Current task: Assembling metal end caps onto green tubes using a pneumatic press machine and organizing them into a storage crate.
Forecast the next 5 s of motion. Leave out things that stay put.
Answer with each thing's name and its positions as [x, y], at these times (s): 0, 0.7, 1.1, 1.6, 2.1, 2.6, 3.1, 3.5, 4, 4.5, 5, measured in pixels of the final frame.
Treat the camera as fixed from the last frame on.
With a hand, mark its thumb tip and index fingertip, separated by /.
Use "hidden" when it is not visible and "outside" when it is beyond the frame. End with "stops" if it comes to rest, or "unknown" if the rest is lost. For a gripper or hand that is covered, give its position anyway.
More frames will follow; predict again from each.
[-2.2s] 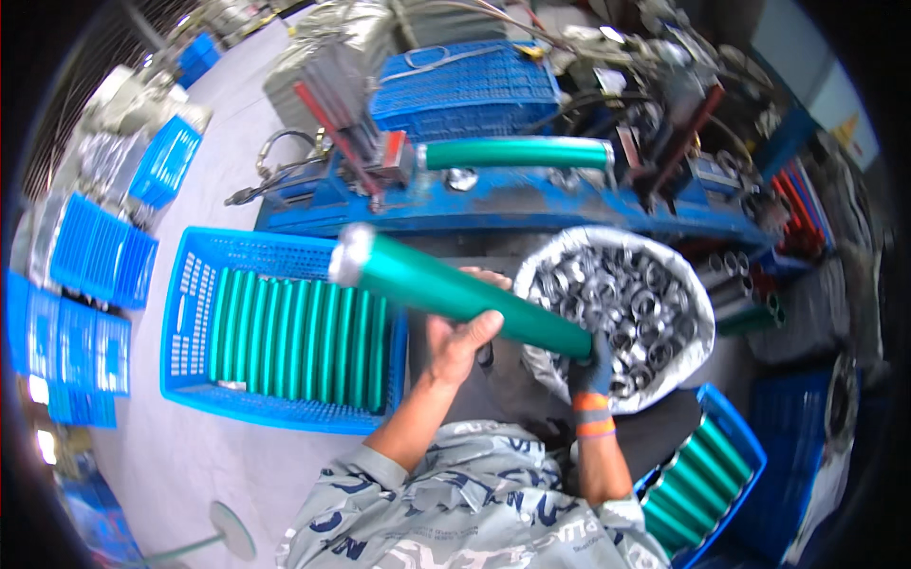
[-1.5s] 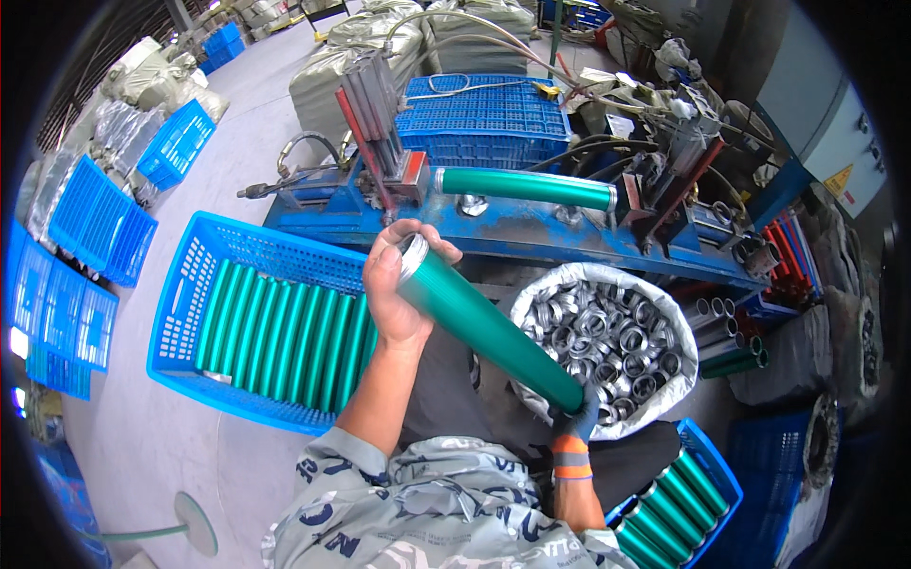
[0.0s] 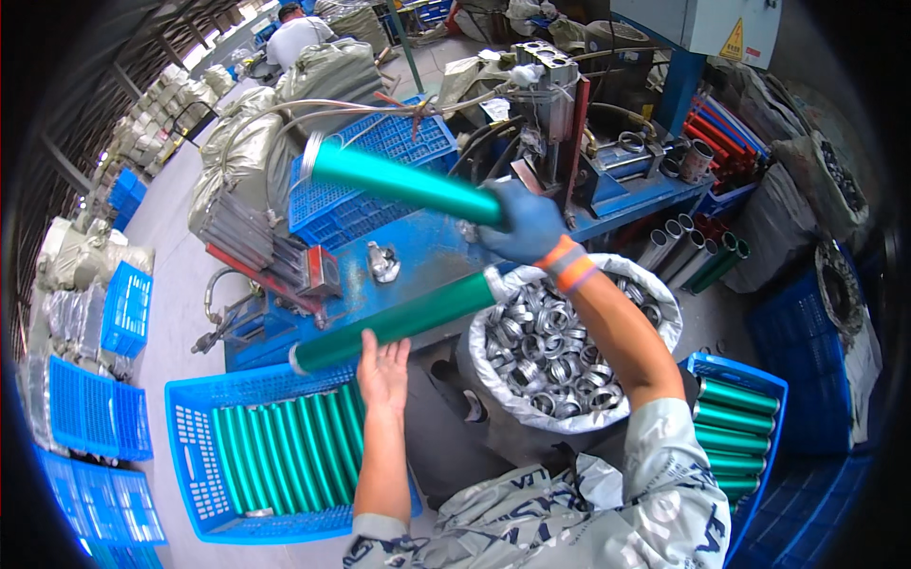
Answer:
green metal tube: [413, 185] [750, 284] [730, 306] [799, 466] [703, 523] [719, 511] [710, 511] stops
green metal tube: [399, 321] [435, 226] [432, 225] [456, 227] [439, 230] stops
green metal tube: hidden hidden hidden hidden hidden hidden [376, 425] [364, 429] [363, 367] [462, 418] [461, 430]
silver metal end cap: hidden hidden hidden hidden hidden hidden hidden hidden [574, 380] [568, 393] [556, 408]
left hand: [365, 332]/[383, 320] [425, 219]/[431, 232] [431, 219]/[431, 226] [393, 214]/[404, 216] [469, 345]/[464, 335] [378, 367]/[365, 360] [398, 456]/[378, 460] [390, 460]/[367, 461] [382, 408]/[354, 386] [432, 443]/[431, 406] [430, 451]/[437, 414]
right hand: [495, 226]/[494, 188] [699, 379]/[684, 352] [688, 392]/[677, 361] [758, 456]/[770, 449] [695, 518]/[685, 527] [723, 491]/[733, 505] [588, 380]/[600, 354] [567, 381]/[578, 373] [593, 379]/[570, 373] [581, 411]/[567, 370] [560, 447]/[574, 357]

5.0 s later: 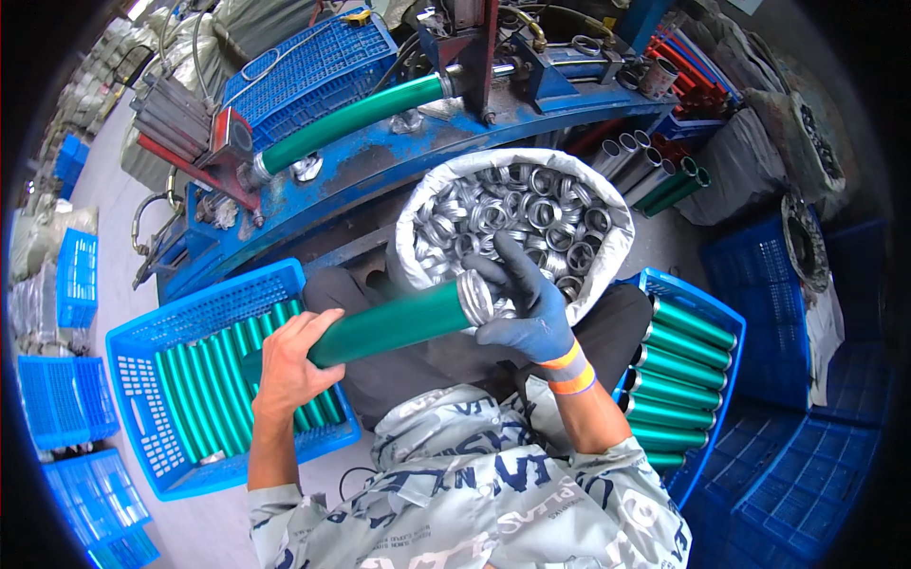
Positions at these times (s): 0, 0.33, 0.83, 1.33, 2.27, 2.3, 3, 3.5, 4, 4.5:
green metal tube: [350, 115] [350, 115] [350, 115] [350, 115] [350, 115] [350, 115] [350, 115] [350, 115] [341, 115] outside
green metal tube: [370, 331] [381, 326] [374, 335] [356, 319] [336, 324] [336, 324] [342, 321] [336, 304] [300, 294] [357, 139]
silver metal end cap: [475, 297] [475, 284] [471, 290] [405, 247] [213, 342] [213, 342] [201, 347] [219, 345] [207, 348] [240, 190]
silver metal end cap: hidden hidden hidden hidden [507, 267] [508, 267] [477, 296] [445, 272] [397, 241] [478, 106]
left hand: [337, 359]/[340, 313] [350, 360]/[349, 316] [350, 367]/[348, 320] [363, 375]/[346, 332] [295, 329]/[313, 309] [295, 329]/[313, 308] [319, 326]/[320, 304] [307, 314]/[320, 294] [267, 310]/[291, 294] [335, 141]/[347, 145]
right hand: [482, 346]/[496, 237] [477, 326]/[486, 238] [449, 312]/[464, 241] [523, 231]/[536, 192] [550, 268]/[499, 258] [551, 271]/[500, 258] [485, 317]/[478, 260] [463, 257]/[454, 229] [393, 111]/[386, 78] [523, 119]/[541, 66]

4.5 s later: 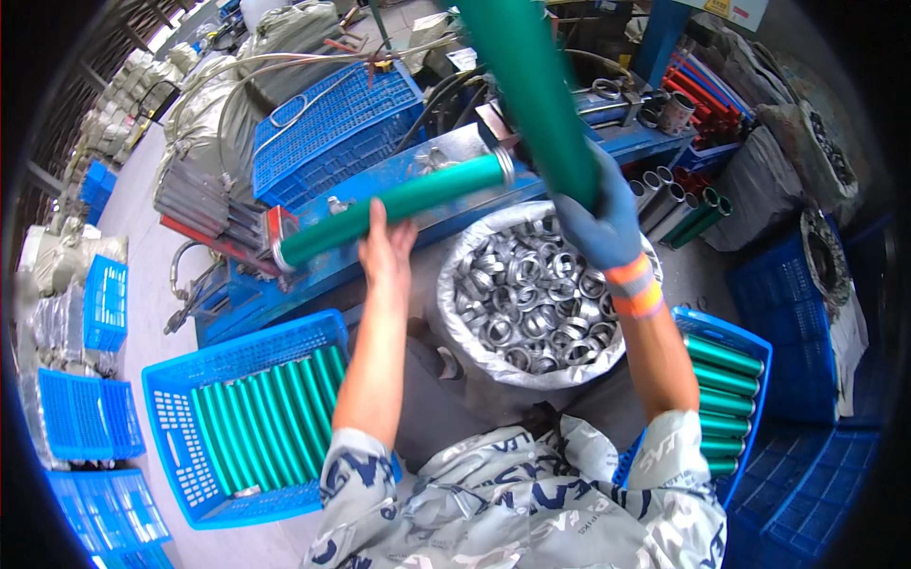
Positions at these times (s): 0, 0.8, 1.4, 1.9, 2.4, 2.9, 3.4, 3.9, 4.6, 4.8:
green metal tube: [534, 92] [739, 289] [684, 526] [691, 485] stops
green metal tube: [391, 205] [380, 177] stops
green metal tube: hidden hidden hidden hidden hidden [334, 402] [332, 410] [304, 357] [439, 374] [451, 385]
silver metal end cap: [280, 256] [294, 230] stops
silver metal end cap: [505, 166] [469, 141] stops
left hand: [371, 209]/[381, 209] [374, 216]/[377, 217] [389, 267]/[386, 261] [387, 274]/[382, 268] [337, 355]/[323, 355] [351, 434]/[333, 434] [363, 424]/[345, 431] [333, 386]/[300, 366] [431, 402]/[424, 361] [433, 409]/[435, 369]
right hand: [554, 197]/[567, 140] [692, 368]/[692, 338] [673, 516]/[675, 528] [686, 483]/[693, 493] [659, 363]/[676, 342] [577, 325]/[574, 304] [582, 329]/[589, 314] [548, 344]/[555, 311] [558, 335]/[555, 324] [578, 350]/[557, 322]

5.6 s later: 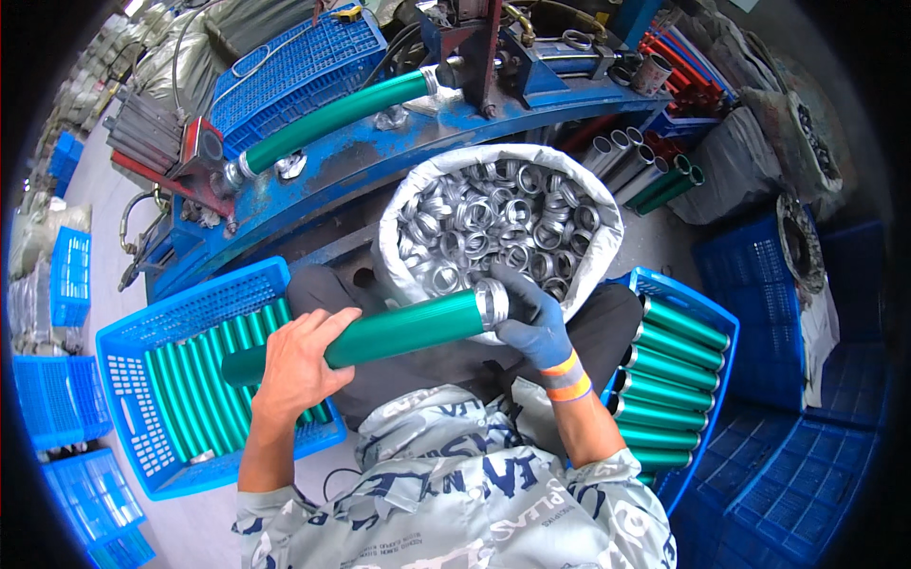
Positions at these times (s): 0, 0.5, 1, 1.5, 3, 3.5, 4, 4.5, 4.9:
green metal tube: [370, 339] [369, 343] [384, 271] [360, 321] [321, 308] [332, 285] [368, 322] [376, 357] [374, 353]
silver metal end cap: [491, 304] [477, 310] [365, 174] [287, 245] [290, 227] [342, 196] [402, 254] [390, 268] [601, 193]
left hand: [343, 365]/[354, 314] [358, 366]/[365, 317] [423, 330]/[376, 266] [226, 249]/[275, 209] [383, 336]/[339, 300] [368, 320]/[316, 280] [393, 353]/[344, 304] [411, 394]/[391, 333] [393, 393]/[382, 347]
right hand: [498, 332]/[493, 269] [485, 338]/[483, 284] [406, 398]/[394, 321] [435, 403]/[433, 356] [439, 290]/[434, 263] [448, 280]/[462, 224] [406, 304]/[427, 190] [358, 317]/[437, 190] [603, 198]/[598, 181]

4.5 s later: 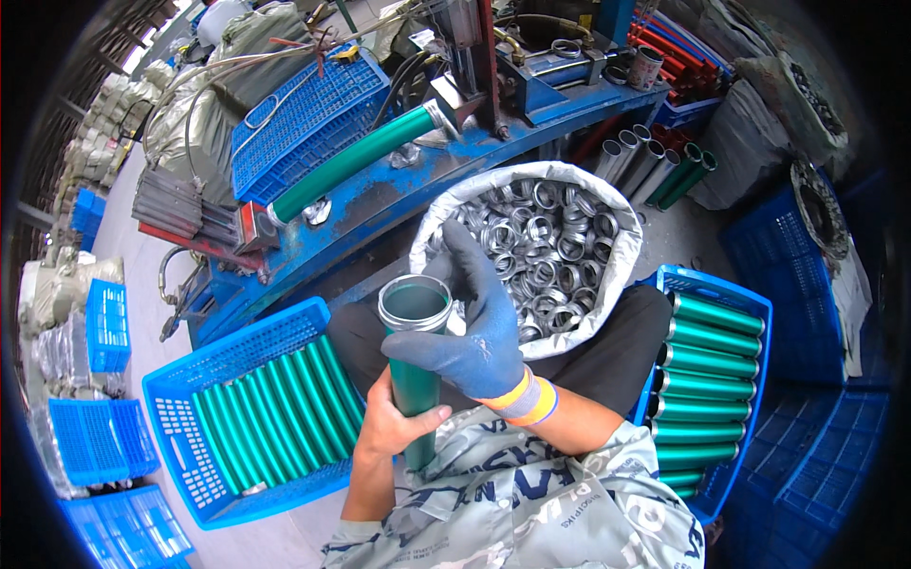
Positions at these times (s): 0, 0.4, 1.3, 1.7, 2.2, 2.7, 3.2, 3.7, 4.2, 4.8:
green metal tube: [416, 381] [414, 379] [430, 360] [417, 360] [395, 368] [396, 378] [396, 379] [351, 361] [365, 377] [382, 350]
silver metal end cap: [416, 303] [602, 206] hidden hidden hidden hidden hidden hidden hidden hidden
silver metal end cap: hidden hidden hidden hidden [498, 289] [469, 322] [464, 320] [314, 294] [247, 363] [273, 383]
left hand: [450, 413]/[428, 359] [434, 413]/[421, 372] [450, 397]/[434, 357] [435, 397]/[414, 353] [416, 403]/[395, 357] [397, 399]/[392, 353] [398, 397]/[392, 352] [398, 405]/[368, 336] [305, 365]/[327, 352] [312, 370]/[334, 350]
right hand: [392, 348]/[449, 228] [603, 211]/[598, 195] [635, 236]/[644, 221] [513, 318]/[504, 299] [534, 286]/[491, 284] [488, 342]/[472, 286] [477, 354]/[463, 291] [512, 299]/[514, 274] [512, 294]/[518, 281] [530, 320]/[497, 286]

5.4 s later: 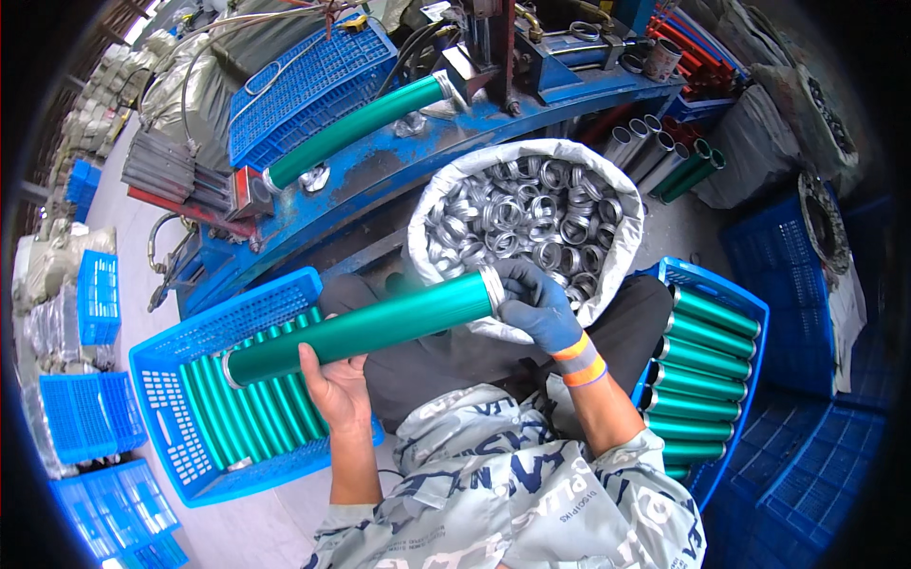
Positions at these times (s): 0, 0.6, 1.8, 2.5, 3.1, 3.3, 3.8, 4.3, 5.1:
green metal tube: [353, 128] [353, 128] [353, 128] [311, 122] [768, 166] [734, 171] [764, 380] [664, 480] [655, 472]
green metal tube: [363, 329] [367, 326] [326, 292] [302, 254] [340, 124] [341, 122] [372, 126] stops
silver metal end cap: [269, 179] [269, 179] [269, 179] [224, 174] hidden [801, 33] [852, 351] [721, 480] [706, 475]
silver metal end cap: [444, 85] [444, 85] [444, 85] [524, 165] [627, 304] [609, 322] [667, 400] [602, 479] [602, 465]
silver metal end cap: [232, 370] [238, 362] [248, 360] [227, 320] [257, 188] [257, 185] [274, 182] stops
silver metal end cap: [492, 290] [497, 288] [412, 241] [434, 203] [444, 84] [443, 82] [466, 80] hidden hidden
left hand: [300, 350]/[319, 322] [307, 349]/[321, 319] [281, 328]/[308, 304] [304, 278]/[317, 266] [333, 126]/[345, 132] [333, 126]/[345, 132] [353, 224]/[346, 217] [351, 223]/[345, 214] [371, 225]/[365, 217]
right hand: [500, 309]/[487, 271] [473, 309]/[483, 242] [464, 204]/[465, 174] [391, 107]/[383, 66] [698, 283]/[666, 235] [679, 288]/[654, 247] [720, 387]/[726, 378] [649, 477]/[653, 487] [653, 468]/[657, 482]

